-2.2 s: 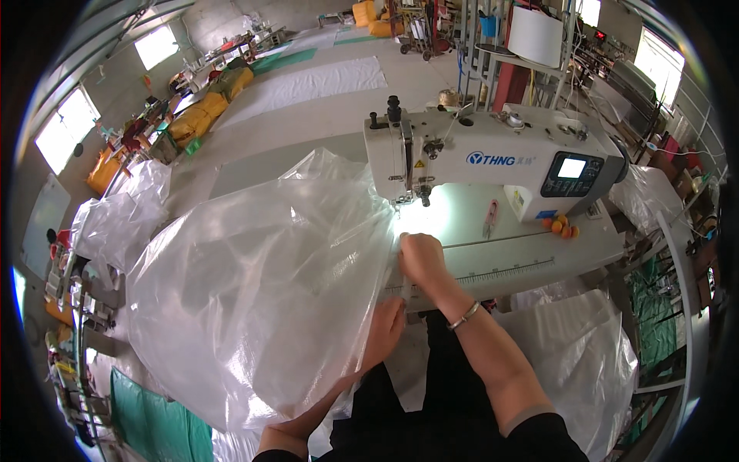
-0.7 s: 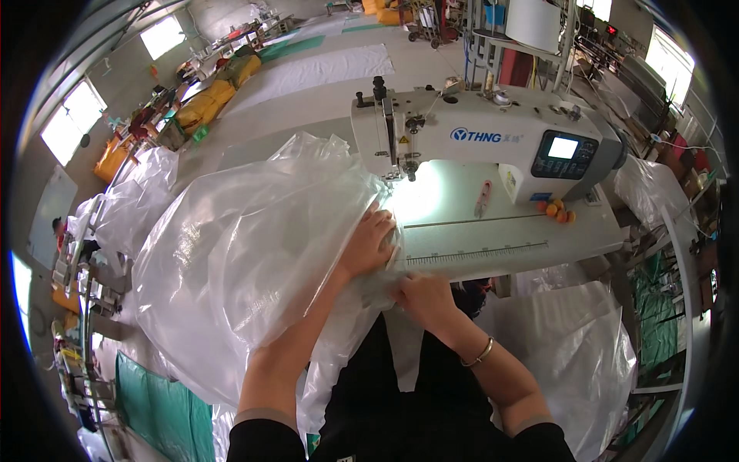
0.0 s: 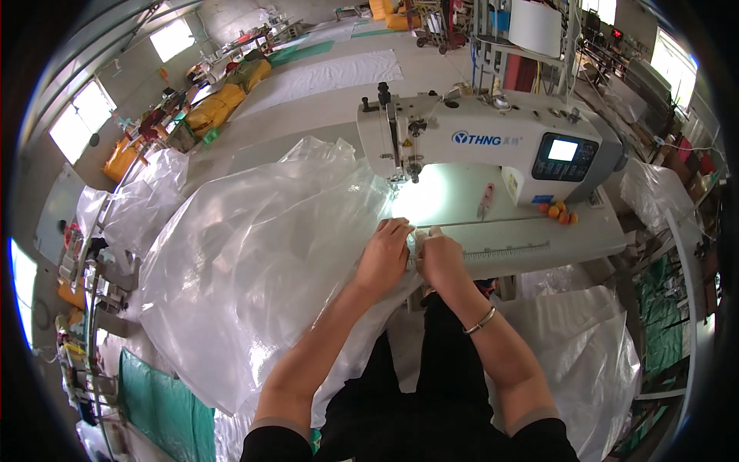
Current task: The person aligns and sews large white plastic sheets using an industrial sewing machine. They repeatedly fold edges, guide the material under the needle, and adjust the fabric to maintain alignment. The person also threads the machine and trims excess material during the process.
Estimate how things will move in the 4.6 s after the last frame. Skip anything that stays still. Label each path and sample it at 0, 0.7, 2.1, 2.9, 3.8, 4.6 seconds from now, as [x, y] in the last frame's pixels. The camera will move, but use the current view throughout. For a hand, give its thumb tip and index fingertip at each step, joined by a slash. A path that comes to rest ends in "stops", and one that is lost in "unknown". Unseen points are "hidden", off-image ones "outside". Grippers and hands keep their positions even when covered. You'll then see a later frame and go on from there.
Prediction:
large translucent plastic bag: [260, 271] [265, 261] [273, 284] [263, 265] [262, 259] [258, 269]
left hand: [404, 251]/[411, 235] [393, 230]/[397, 220] [277, 261]/[282, 241] [405, 239]/[397, 212] [406, 238]/[400, 214] [385, 207]/[387, 198]
right hand: [424, 248]/[421, 235] [402, 243]/[403, 235] [424, 314]/[428, 307] [384, 317]/[390, 306] [422, 173]/[420, 182] [491, 211]/[489, 206]

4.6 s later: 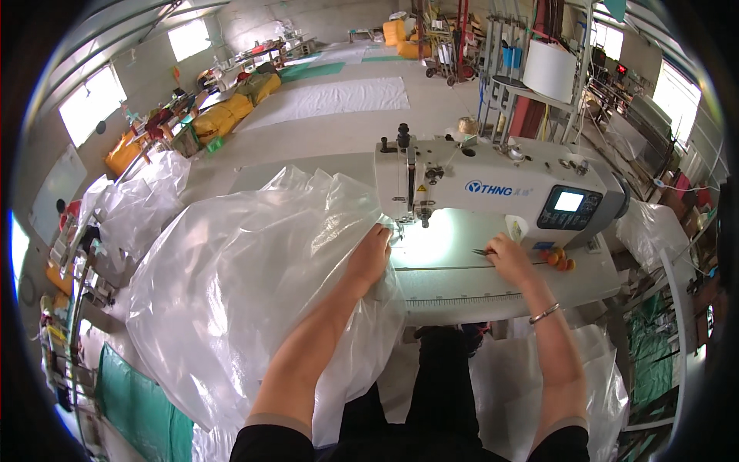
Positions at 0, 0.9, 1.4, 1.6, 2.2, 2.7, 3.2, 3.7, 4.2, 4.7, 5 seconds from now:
large translucent plastic bag: [254, 295] [244, 303] [246, 309] [250, 306] [258, 286] [251, 316] [241, 328] [253, 354] [182, 397] [168, 446] [214, 410]
pink thread snips: [486, 252] [454, 257] [434, 259] stops
left hand: [387, 244]/[389, 235] [373, 242]/[376, 238] [368, 260]/[368, 253] [364, 263]/[361, 256] [362, 274]/[358, 269] [358, 279]/[354, 266] [320, 327]/[314, 299] [340, 371]/[317, 330] [226, 429]/[219, 414] [129, 422]/[123, 403] outside
right hand: [491, 254]/[488, 248] [416, 241]/[420, 240] [486, 386]/[491, 385] [467, 385]/[472, 387] [463, 379]/[468, 381] [474, 373]/[476, 375] [365, 374]/[361, 363] [415, 389]/[403, 363] [310, 442]/[283, 391] [323, 403]/[309, 388] [324, 394]/[321, 386]

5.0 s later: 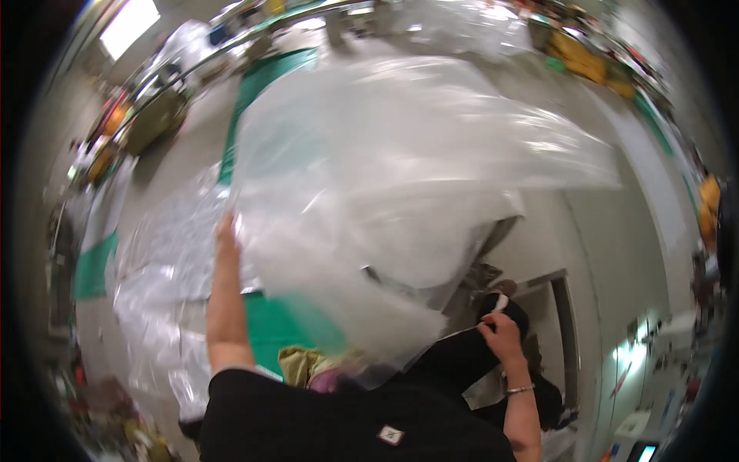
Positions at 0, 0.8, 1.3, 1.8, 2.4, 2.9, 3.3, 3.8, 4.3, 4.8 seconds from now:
large translucent plastic bag: [381, 196] [344, 196] [448, 151] [408, 217] [437, 274] [476, 342] [529, 375] [577, 345] [529, 291] [586, 386]
left hand: [231, 211]/[234, 205] [408, 197]/[387, 191] [358, 2]/outside [349, 292]/[348, 291] [474, 191]/[479, 158] [459, 267]/[461, 261] [459, 160]/[464, 159] [591, 124]/[589, 122] [586, 199]/[596, 189] [565, 428]/[596, 425]
right hand: [480, 327]/[486, 320] [477, 332]/[480, 333] [481, 317]/[499, 299] [521, 308]/[520, 303] [520, 399]/[521, 388] outside outside outside outside [427, 457]/outside

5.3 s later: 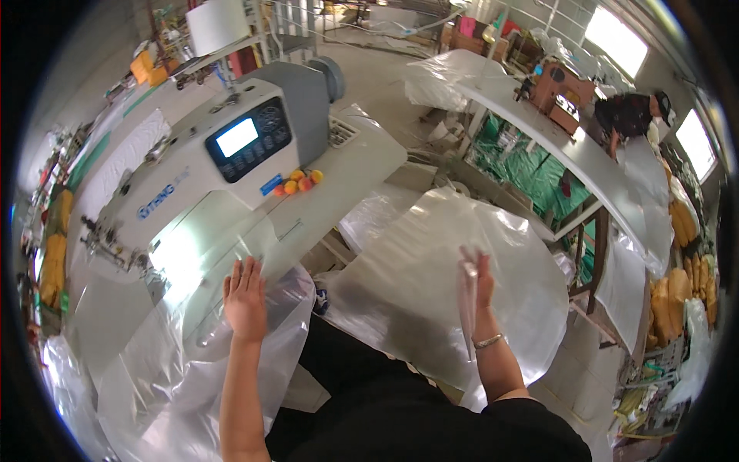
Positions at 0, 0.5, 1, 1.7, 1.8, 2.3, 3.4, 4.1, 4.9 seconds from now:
large translucent plastic bag: [191, 375] outside hidden outside outside [210, 442] [200, 438] [216, 419] [231, 411]
translucent plastic sheet panel: [445, 283] [109, 389] [99, 382] [129, 350] [129, 351] [135, 398] [168, 377] [116, 388] [123, 381]
right hand: [486, 256]/[471, 245] [152, 423]/[128, 406] [191, 392]/[154, 368] [190, 375]/[169, 365] [190, 376]/[169, 368] [203, 415]/[190, 416] [220, 366]/[224, 375] [208, 303]/[205, 295] [203, 264]/[203, 259]

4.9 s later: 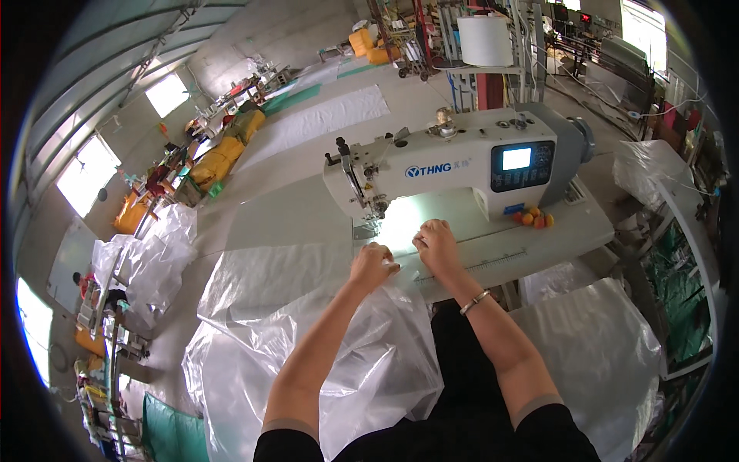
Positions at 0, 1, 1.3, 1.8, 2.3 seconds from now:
large translucent plastic bag: [346, 364] [317, 353] [302, 356] [288, 347] [318, 378]
translucent plastic sheet panel: [283, 283] [306, 288] [295, 291] [270, 280] [277, 319]
left hand: [396, 267]/[388, 259] [293, 208]/[289, 204] [249, 199]/[243, 197] [204, 208]/[197, 206] [367, 267]/[365, 266]
right hand: [416, 240]/[418, 236] [394, 325]/[392, 321] [389, 302]/[389, 289] [361, 297]/[366, 293] [413, 392]/[409, 387]

